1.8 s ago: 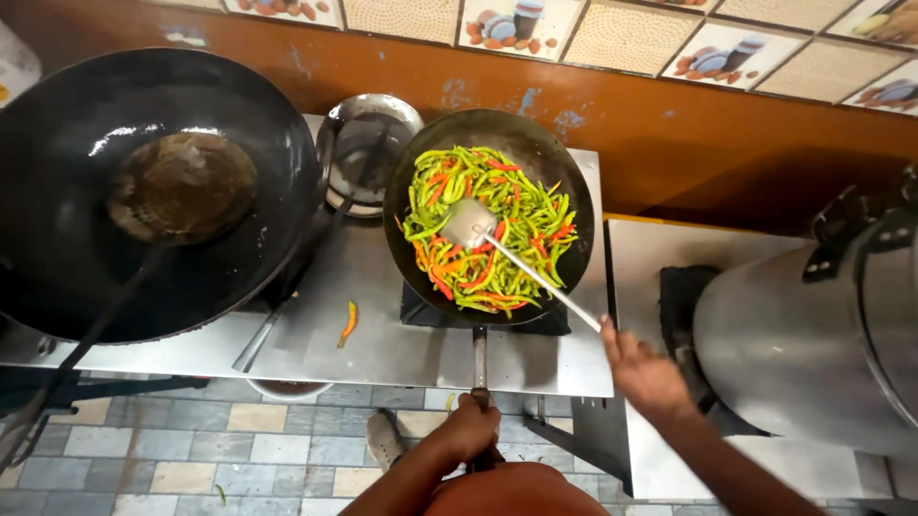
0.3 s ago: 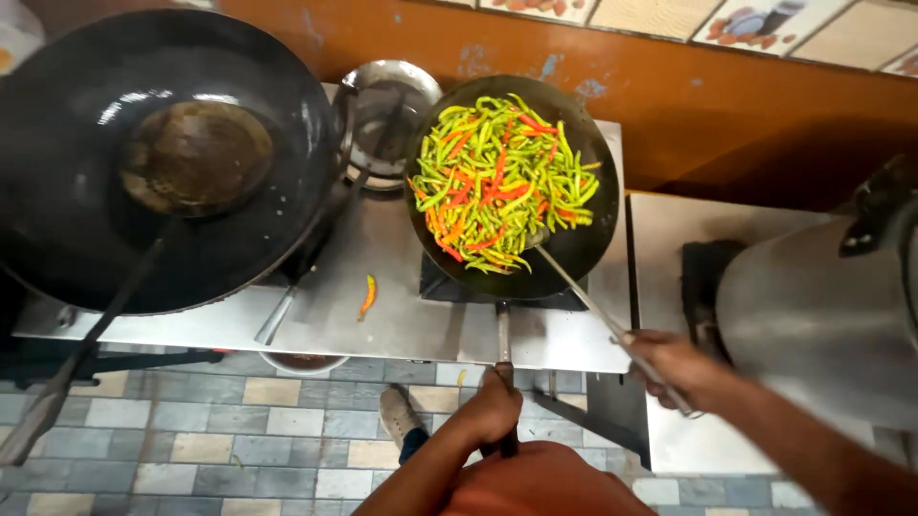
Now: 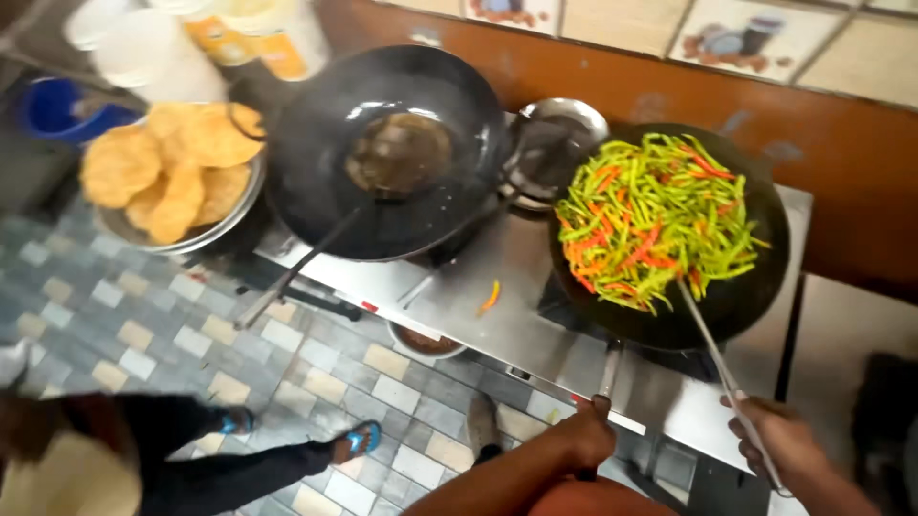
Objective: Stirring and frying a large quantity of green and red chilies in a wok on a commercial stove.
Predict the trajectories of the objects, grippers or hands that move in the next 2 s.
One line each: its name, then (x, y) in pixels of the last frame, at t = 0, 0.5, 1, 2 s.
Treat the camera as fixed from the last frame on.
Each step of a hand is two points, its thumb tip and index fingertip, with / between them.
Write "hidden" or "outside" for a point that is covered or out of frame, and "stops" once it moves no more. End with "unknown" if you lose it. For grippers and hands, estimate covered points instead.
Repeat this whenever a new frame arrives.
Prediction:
long metal spatula: (713, 351) (734, 302) (660, 308) (740, 355)
long-handled wok of chilies: (668, 236) (677, 227) (639, 217) (606, 231)
left hand: (571, 427)/(571, 404) (603, 416)/(578, 401) (587, 411)/(578, 410) (583, 436)/(573, 440)
right hand: (728, 396)/(713, 403) (751, 387)/(757, 388) (761, 427)/(746, 378) (872, 455)/(877, 426)

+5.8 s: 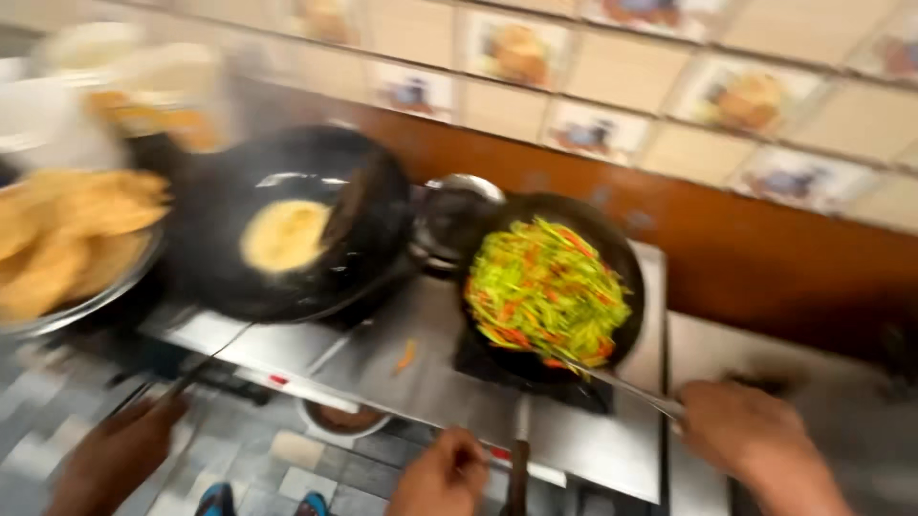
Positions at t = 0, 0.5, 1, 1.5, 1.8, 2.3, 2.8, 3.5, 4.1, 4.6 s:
long metal spatula: (638, 391) (724, 406) (770, 366) (704, 295) (703, 308) (772, 390) (737, 378) (674, 358) (640, 313) (702, 337)
long-handled wok of chilies: (552, 287) (592, 223) (626, 218) (619, 208) (627, 217) (585, 203) (589, 206) (572, 209) (572, 213) (587, 210)
right hand: (686, 426)/(693, 416) (812, 505)/(823, 481) (873, 451)/(813, 471) (756, 397)/(747, 443) (762, 402)/(742, 455) (868, 514)/(882, 492) (827, 467)/(810, 419) (712, 414)/(718, 430) (662, 378)/(676, 370) (729, 415)/(727, 426)

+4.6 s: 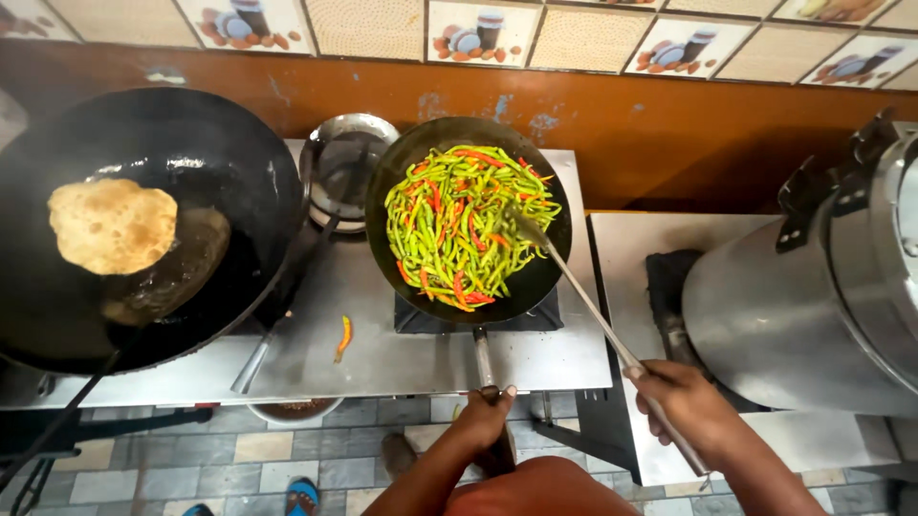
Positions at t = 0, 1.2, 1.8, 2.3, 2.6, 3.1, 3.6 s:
long metal spatula: (595, 312) (638, 296) (569, 254) (528, 269) (568, 246) (659, 212) (645, 250)
long-handled wok of chilies: (468, 219) (471, 206) (470, 214) (474, 211) (475, 218) (472, 208) (489, 206)
left hand: (511, 389)/(482, 393) (519, 405)/(500, 397) (514, 402)/(504, 398) (522, 407)/(508, 399) (520, 408)/(501, 402) (519, 394)/(497, 392) (535, 385)/(531, 387)
right hand: (634, 374)/(633, 384) (660, 318)/(655, 338) (592, 285)/(592, 292) (601, 331)/(591, 300) (645, 300)/(637, 273) (701, 251)/(715, 247) (710, 254)/(713, 261)

